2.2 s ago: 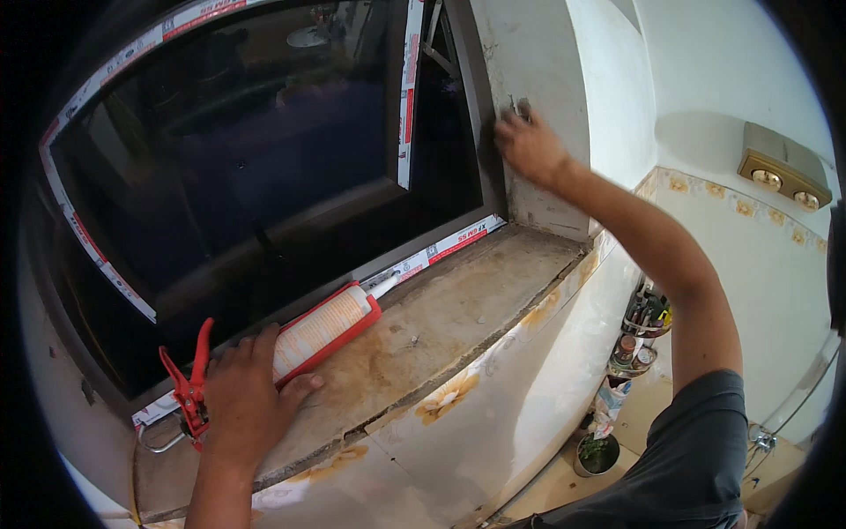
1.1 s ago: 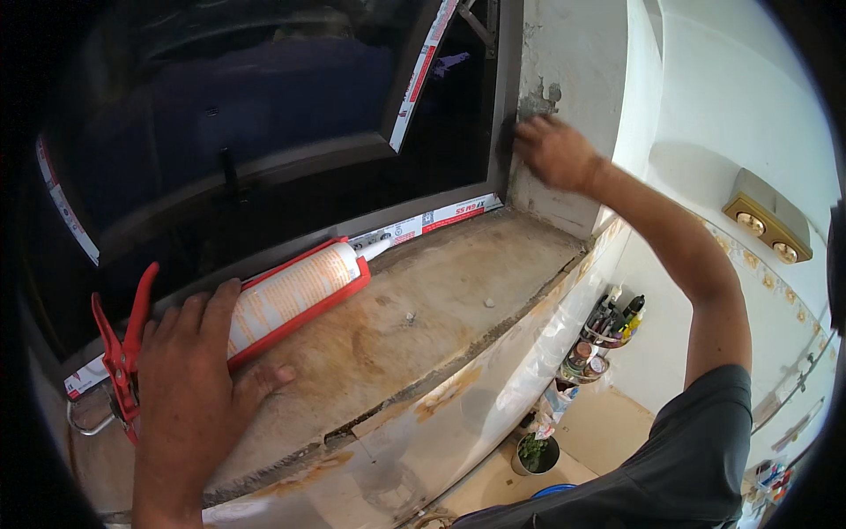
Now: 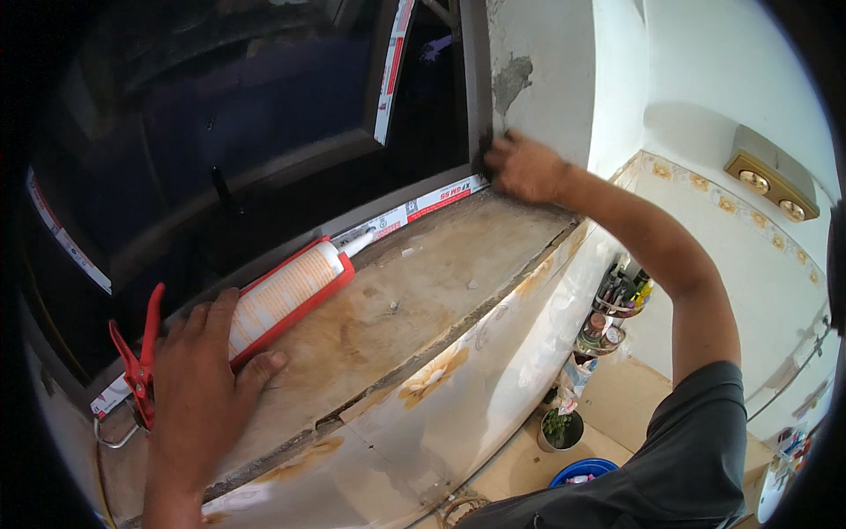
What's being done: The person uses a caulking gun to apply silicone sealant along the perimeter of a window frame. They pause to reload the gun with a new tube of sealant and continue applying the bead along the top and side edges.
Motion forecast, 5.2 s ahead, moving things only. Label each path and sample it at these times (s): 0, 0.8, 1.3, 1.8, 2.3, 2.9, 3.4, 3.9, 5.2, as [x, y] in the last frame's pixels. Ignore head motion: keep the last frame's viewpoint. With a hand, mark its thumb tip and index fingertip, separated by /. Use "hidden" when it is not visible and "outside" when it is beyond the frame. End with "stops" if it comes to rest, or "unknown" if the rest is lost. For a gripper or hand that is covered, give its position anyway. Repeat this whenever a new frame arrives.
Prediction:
red caulking gun with sealant tube: [251, 317] [233, 289] outside [604, 104] [640, 156] [684, 86] hidden hidden hidden
left hand: [272, 364]/[228, 295] [250, 339]/[201, 260] outside outside/[553, 17] [668, 99]/[624, 86] [615, 78]/[553, 89] [400, 291]/[371, 231] [410, 292]/[386, 252] [408, 297]/[377, 278]
right hand: [507, 181]/[509, 179] [526, 127]/[526, 123] [481, 248]/[469, 173] [626, 235]/[570, 186] [646, 300]/[623, 264] [746, 236]/[701, 196] unknown

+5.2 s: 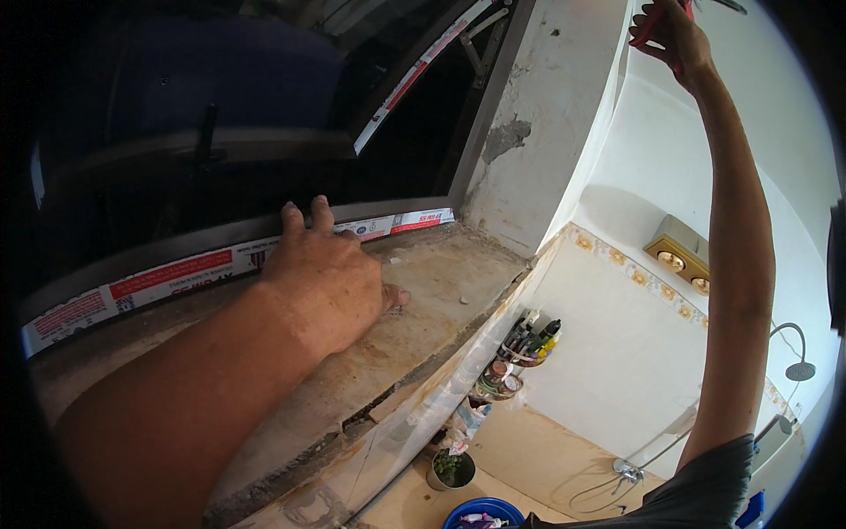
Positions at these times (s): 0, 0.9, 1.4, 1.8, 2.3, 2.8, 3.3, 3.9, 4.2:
red caulking gun with sealant tube: [668, 16] [660, 16] [657, 6] [646, 6] [627, 22] [621, 50] [606, 83] [595, 129] [585, 150]
right hand: outside/[654, 8] outside/[647, 16] outside/[645, 22] [655, 18]/[637, 37] [649, 53]/[633, 74] [647, 85]/[622, 109] [632, 131]/[609, 149] [608, 186]/[596, 195] [594, 215]/[587, 217]

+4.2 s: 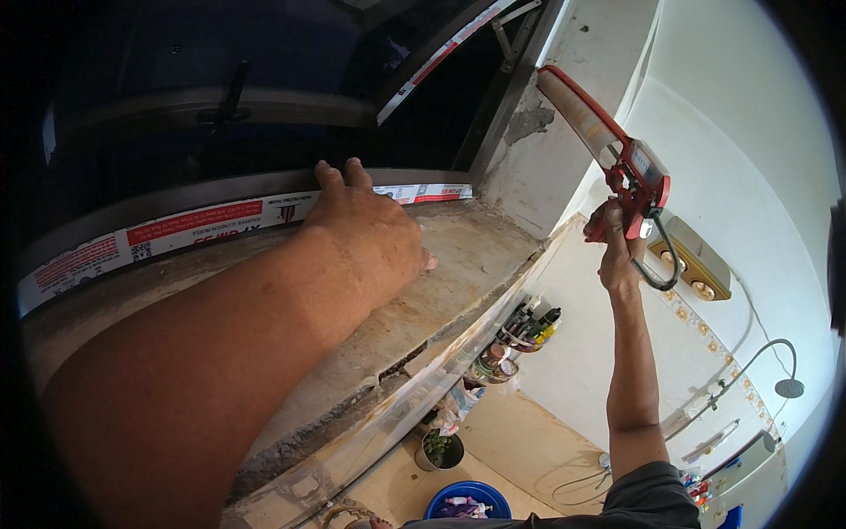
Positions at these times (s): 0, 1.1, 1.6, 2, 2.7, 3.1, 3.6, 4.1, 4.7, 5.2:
red caulking gun with sealant tube: [605, 142] [570, 222] [559, 241] [557, 253] [559, 257] [571, 242] [581, 200] [621, 197] [556, 273] [519, 259]
left hand: [429, 265]/[388, 243] [429, 262]/[388, 243] [428, 262]/[389, 240] [427, 261]/[388, 238] [429, 265]/[390, 239] [428, 264]/[388, 239] [427, 263]/[386, 240] [417, 264]/[380, 234] [583, 247]/[550, 258] [562, 238]/[531, 225]
right hand: [610, 203]/[602, 205] [565, 292]/[569, 282] [561, 316]/[566, 308] [562, 324]/[566, 320] [575, 325]/[582, 317] [599, 296]/[599, 299] [634, 222]/[611, 253] [681, 263]/[652, 248] [595, 350]/[550, 339] [547, 323]/[528, 319]

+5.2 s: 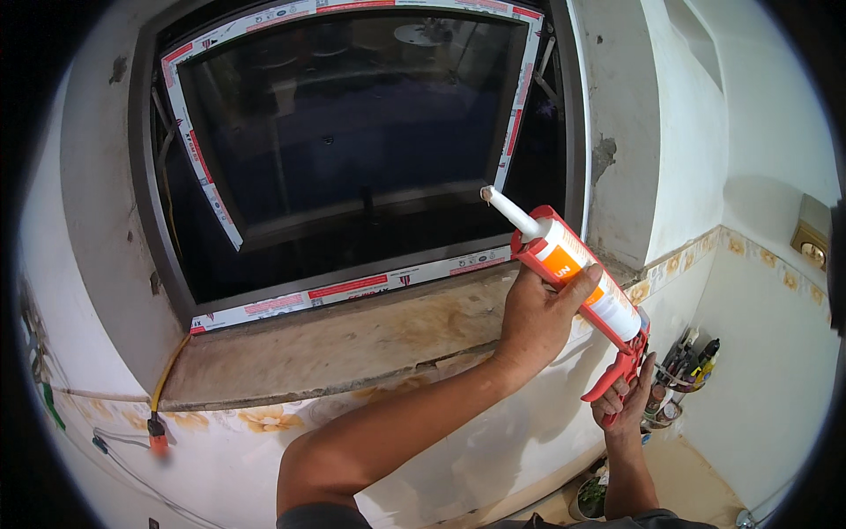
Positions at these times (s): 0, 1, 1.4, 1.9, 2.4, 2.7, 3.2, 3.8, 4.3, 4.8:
red caulking gun with sealant tube: [595, 294] [414, 87] [319, 59] outside [196, 3] outside outside [169, 4] [163, 15] [160, 21]
left hand: [592, 270]/[578, 263] [308, 36]/[344, 45] [218, 24]/[251, 23] [239, 273]/[211, 251] [257, 358]/[227, 336] [256, 358]/[226, 335] [258, 359]/[230, 342] stops
right hand: [655, 356]/[626, 351] [575, 229]/[487, 221] [440, 181]/[381, 162] [233, 52]/[237, 46] [207, 31]/[204, 36] [197, 28]/[199, 32] [190, 15]/[187, 29] [190, 16]/[185, 36] [183, 28]/[180, 47] [182, 35]/[181, 58]

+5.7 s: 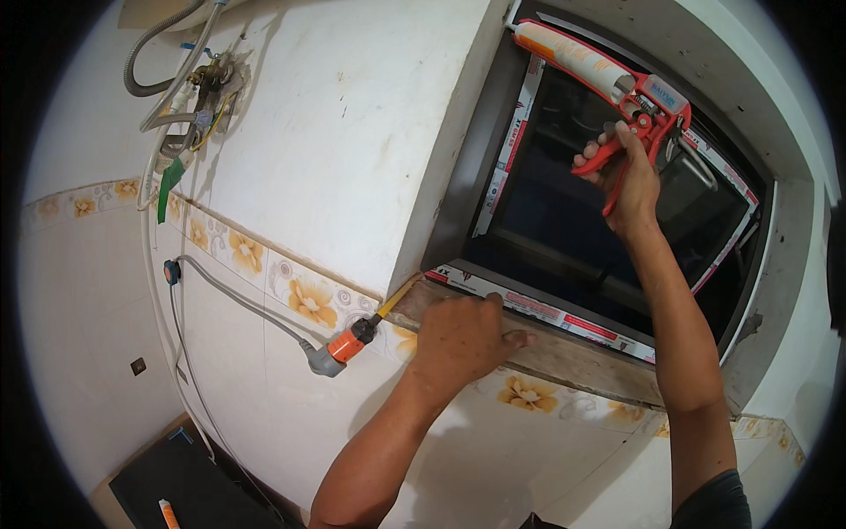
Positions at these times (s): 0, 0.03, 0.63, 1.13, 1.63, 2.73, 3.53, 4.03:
red caulking gun with sealant tube: [604, 77] [604, 80] [599, 117] [589, 152] [580, 193] [565, 244] [569, 256] [563, 261]
right hand: [621, 122]/[603, 137] [620, 125]/[603, 140] [617, 171]/[598, 189] [609, 218]/[591, 234] [598, 268]/[583, 283] [598, 321]/[589, 330] [606, 329]/[598, 336] [608, 330]/[601, 341]

